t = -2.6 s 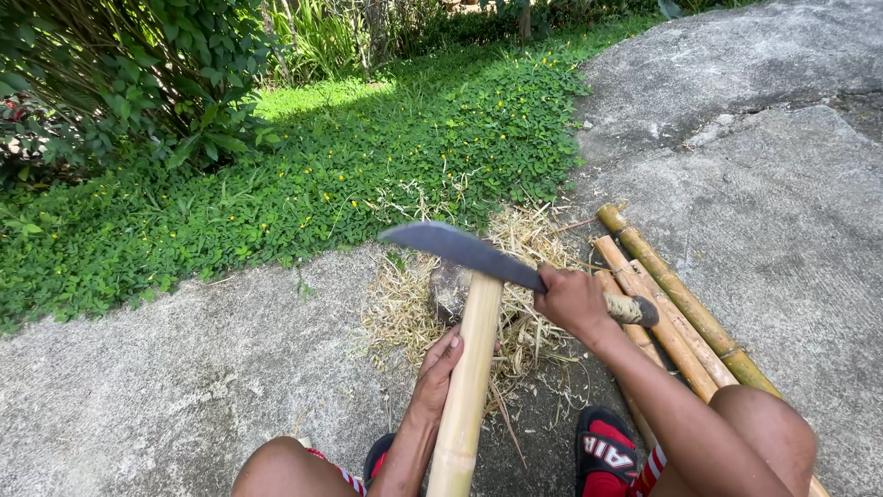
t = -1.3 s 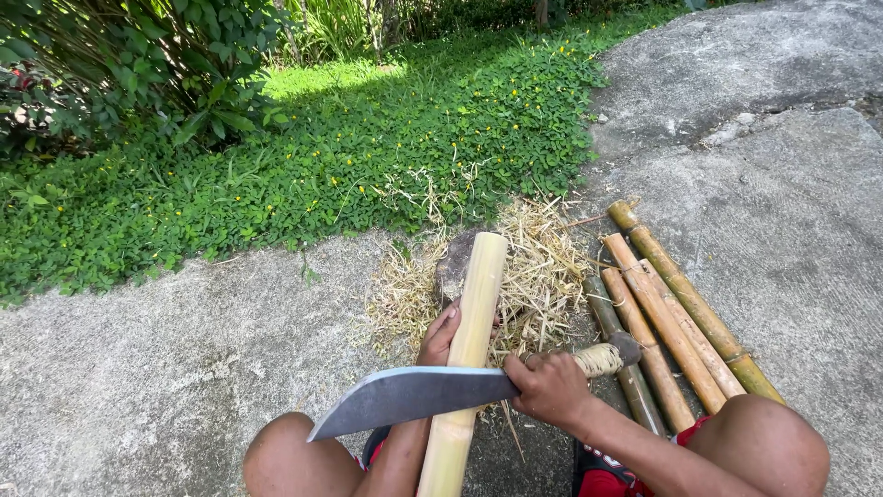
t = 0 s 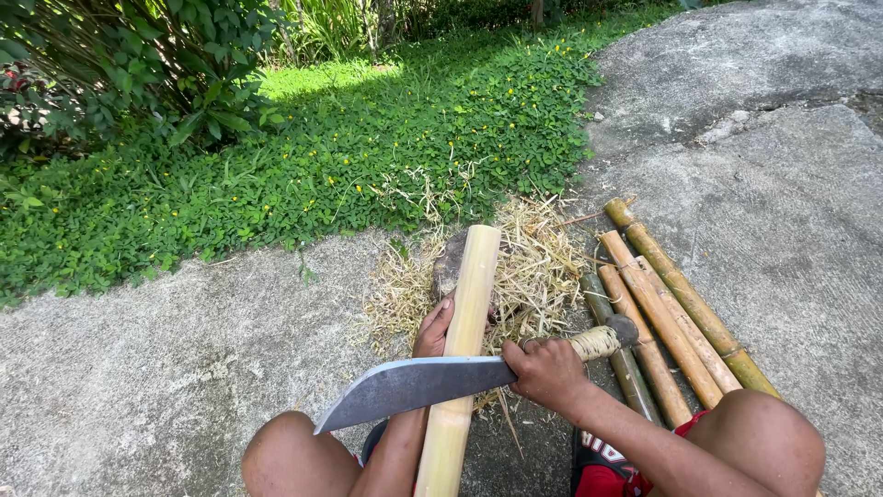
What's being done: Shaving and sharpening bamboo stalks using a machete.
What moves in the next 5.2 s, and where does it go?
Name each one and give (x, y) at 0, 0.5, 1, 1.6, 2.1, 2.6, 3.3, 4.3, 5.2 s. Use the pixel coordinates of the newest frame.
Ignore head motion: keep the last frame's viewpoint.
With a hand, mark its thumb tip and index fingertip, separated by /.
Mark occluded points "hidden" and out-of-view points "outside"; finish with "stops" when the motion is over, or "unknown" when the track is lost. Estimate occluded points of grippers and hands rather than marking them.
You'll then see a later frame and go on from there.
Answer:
machete with wrapped handle: (476, 374) (509, 296) (503, 295) (471, 382) (515, 266) (472, 385) (481, 357) (490, 346) (530, 283)
right hand: (512, 372)/(519, 359) (539, 315)/(540, 322) (532, 304)/(537, 312) (503, 374)/(514, 370) (541, 279)/(546, 287) (511, 369)/(515, 370) (516, 359)/(516, 361) (525, 352)/(524, 355) (510, 320)/(514, 323)

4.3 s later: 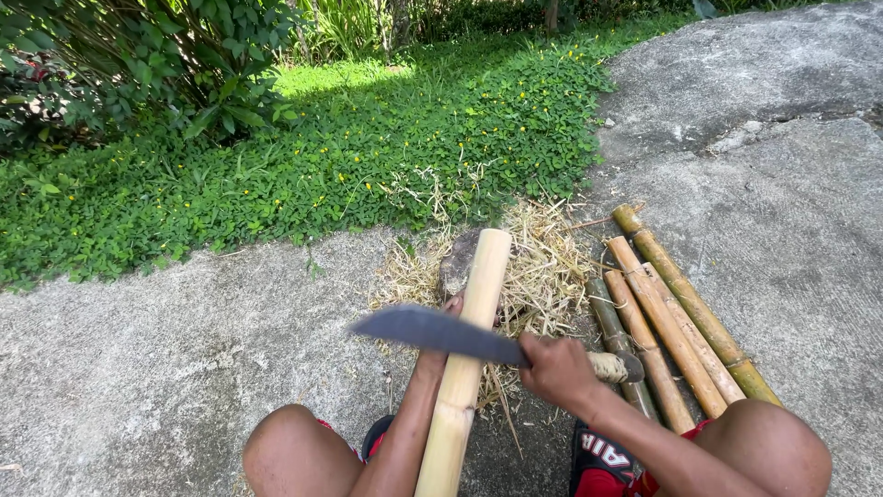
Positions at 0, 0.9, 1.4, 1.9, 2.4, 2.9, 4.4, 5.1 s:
machete with wrapped handle: (497, 348) (539, 286) (542, 289) (569, 256) (501, 349) (521, 304) (492, 375) (495, 389)
pale shaved bamboo stalk: (461, 376) (461, 382) (479, 381) (502, 358) (489, 343) (480, 346) (486, 344) (487, 342)
left hand: (463, 307)/(480, 293) (460, 294)/(475, 271) (475, 300)/(495, 296) (512, 400)/(501, 334) (498, 384)/(496, 347) (483, 382)/(488, 332) (462, 338)/(497, 342) (458, 342)/(487, 345)
right hand: (532, 355)/(531, 358) (517, 322)/(521, 326) (503, 327)/(512, 333) (549, 286)/(549, 297) (542, 353)/(541, 350) (551, 328)/(550, 329) (540, 373)/(539, 379) (537, 382)/(538, 387)

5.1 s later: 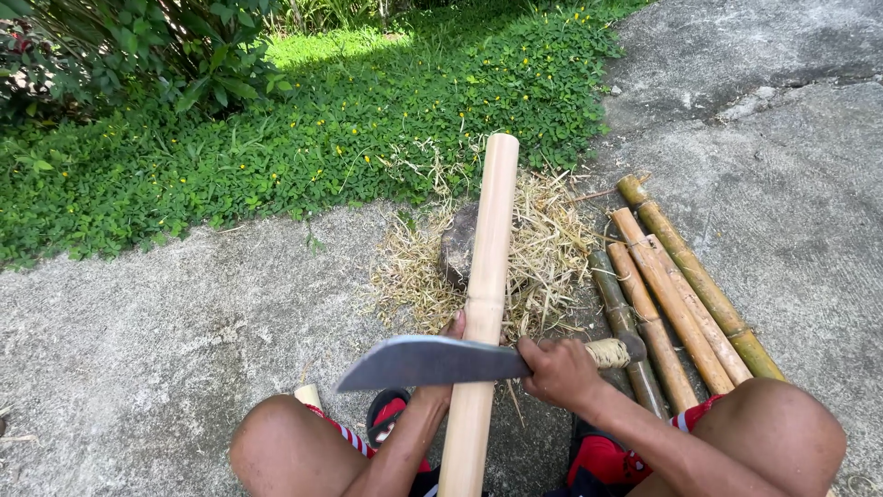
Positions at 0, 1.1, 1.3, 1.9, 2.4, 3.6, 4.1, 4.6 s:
machete with wrapped handle: (493, 362) (503, 324) (532, 267) (524, 262) (720, 211) (556, 329) (568, 342) (568, 342)
pale shaved bamboo stalk: (484, 315) (482, 317) (484, 325) (485, 330) (390, 322) hidden hidden hidden
left hand: (455, 315)/(484, 318) (466, 325)/(491, 319) (459, 320)/(489, 317) (461, 329)/(491, 331) (410, 323)/(396, 295) unknown
right hand: (535, 354)/(536, 359) (534, 318)/(540, 321) (557, 288)/(558, 299) (549, 275)/(553, 282) (677, 251)/(666, 252) (552, 348)/(563, 341) (602, 342)/(615, 339) (618, 375)/(642, 360)

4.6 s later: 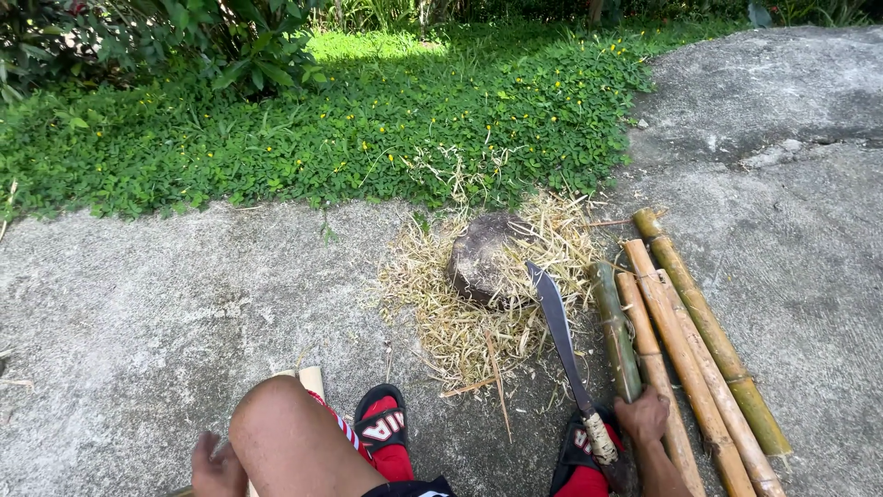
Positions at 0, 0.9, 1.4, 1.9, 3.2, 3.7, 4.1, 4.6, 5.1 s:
machete with wrapped handle: (570, 366) (566, 368) (566, 345) (497, 286) (448, 293) (448, 292) (496, 297) (494, 287) (447, 291)
dark green bamboo stalk: (621, 352) (380, 272) (330, 233) (374, 259) (387, 276) (392, 278) (388, 272) (377, 267) (367, 269)
right hand: (618, 404)/(644, 393) (543, 349)/(562, 319) (571, 392)/(583, 378) (505, 332)/(496, 329) (467, 341)/(459, 347) (465, 334)/(464, 340) (477, 353)/(472, 354) (474, 349)/(465, 349) (467, 352)/(458, 355)

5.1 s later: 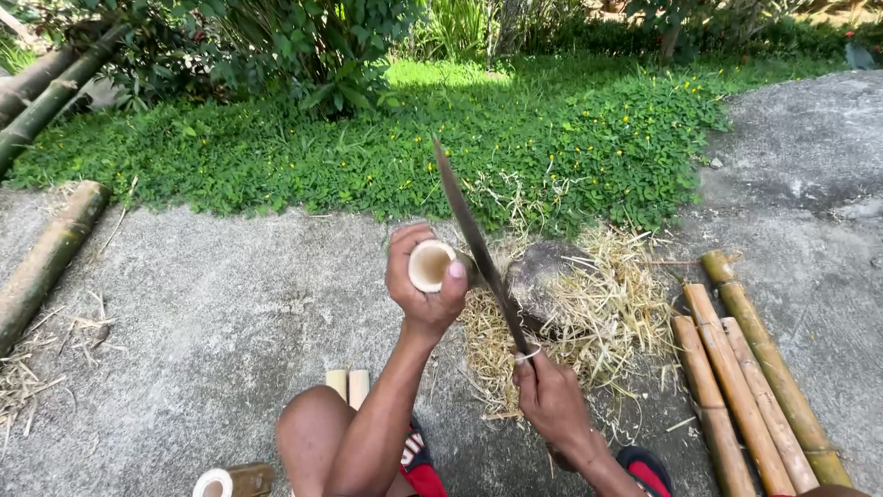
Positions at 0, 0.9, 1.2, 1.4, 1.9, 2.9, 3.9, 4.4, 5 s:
machete with wrapped handle: (506, 306) (596, 344) (503, 320) (551, 319) (515, 318) (507, 324) (505, 339) (534, 333) (524, 338)
left hand: (461, 270)/(435, 246) (462, 269)/(430, 240) (459, 272)/(429, 246) (456, 270)/(425, 245) (449, 270)/(420, 245) (449, 272)/(420, 251) (456, 277)/(424, 256) (454, 286)/(423, 260) (410, 287)/(403, 254)
right hand: (525, 366)/(514, 369) (540, 387)/(532, 382) (522, 381)/(519, 384) (534, 386)/(525, 390) (527, 382)/(519, 395) (521, 384)/(515, 388) (522, 391)/(521, 391) (537, 404)/(529, 395) (536, 396)/(526, 398)

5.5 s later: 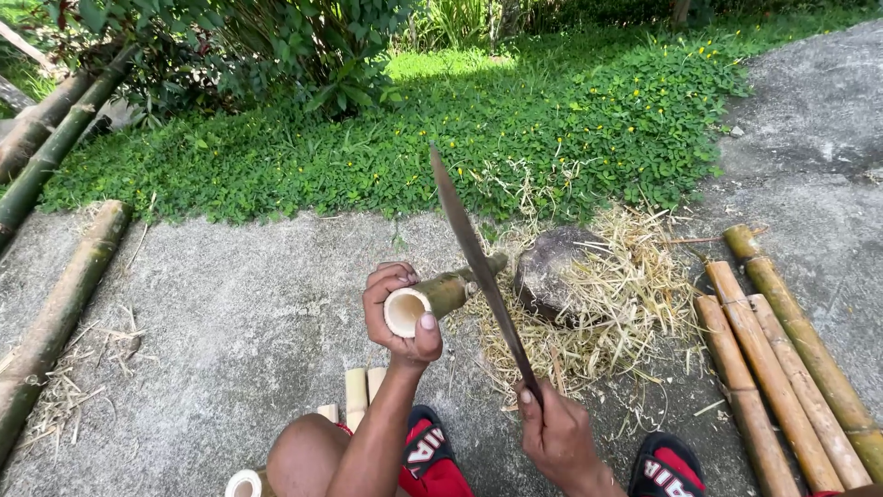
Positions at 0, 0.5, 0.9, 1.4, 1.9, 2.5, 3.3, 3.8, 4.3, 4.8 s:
machete with wrapped handle: (509, 331) (492, 330) (513, 323) (521, 343) (526, 344) (495, 327) (540, 338) (554, 344) (562, 354) (547, 350)
left hand: (427, 309)/(403, 278) (444, 325)/(418, 296) (444, 322)/(418, 295) (451, 320)/(424, 294) (449, 315)/(421, 289) (441, 309)/(414, 285) (430, 308)/(405, 286) (437, 309)/(410, 285) stops

